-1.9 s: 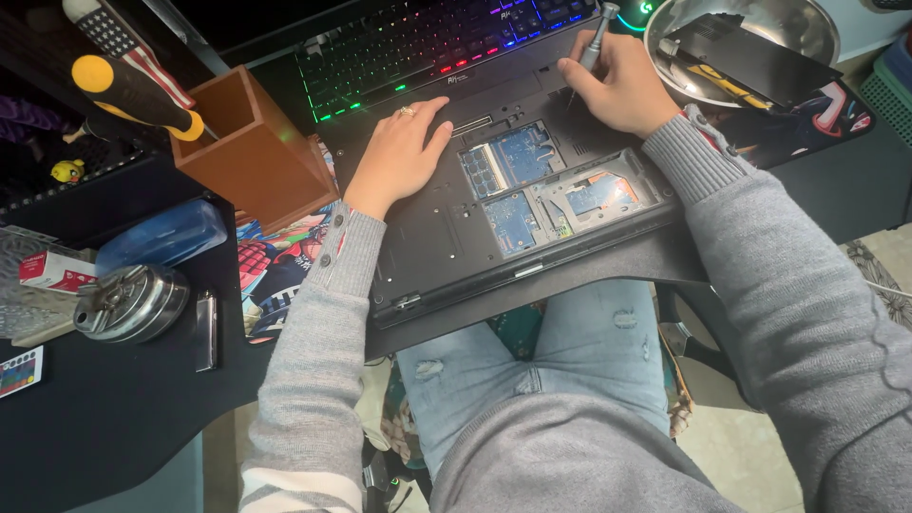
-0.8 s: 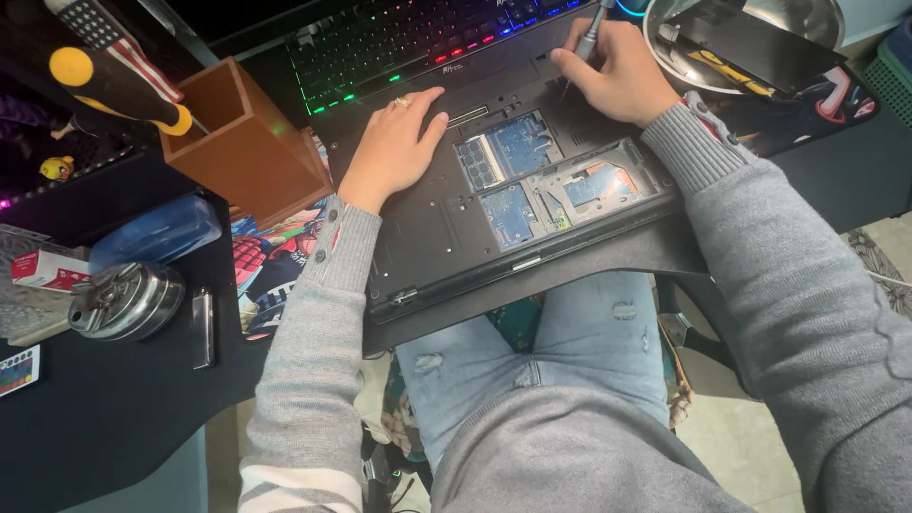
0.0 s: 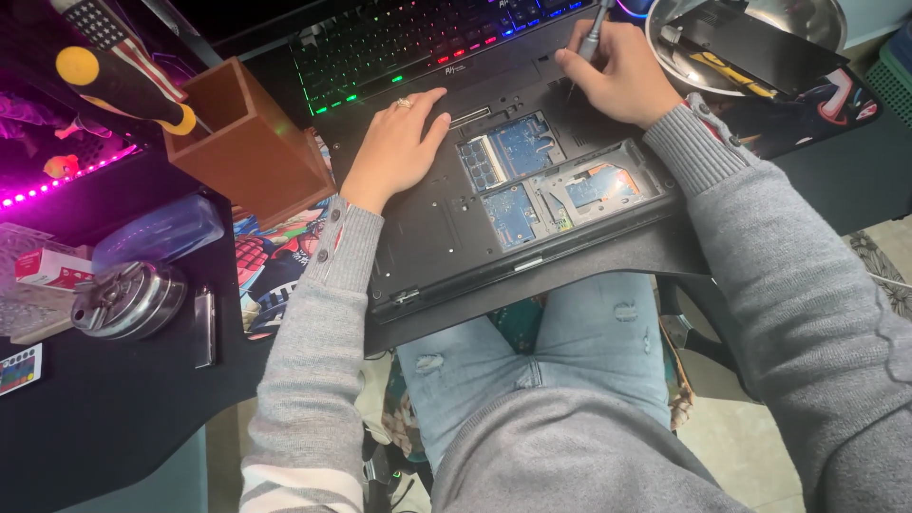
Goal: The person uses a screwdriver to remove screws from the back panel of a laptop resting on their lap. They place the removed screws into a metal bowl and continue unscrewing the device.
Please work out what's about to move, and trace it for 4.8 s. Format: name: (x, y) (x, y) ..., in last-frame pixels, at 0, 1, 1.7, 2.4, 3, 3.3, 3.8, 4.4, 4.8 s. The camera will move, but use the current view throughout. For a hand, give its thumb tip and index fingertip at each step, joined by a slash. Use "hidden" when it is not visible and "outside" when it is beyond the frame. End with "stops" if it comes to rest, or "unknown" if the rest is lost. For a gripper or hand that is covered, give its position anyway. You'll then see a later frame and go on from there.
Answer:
right hand: (557, 54)/(575, 74) (556, 56)/(573, 77) (557, 54)/(572, 75) (569, 39)/(585, 53) (568, 41)/(584, 60) stops

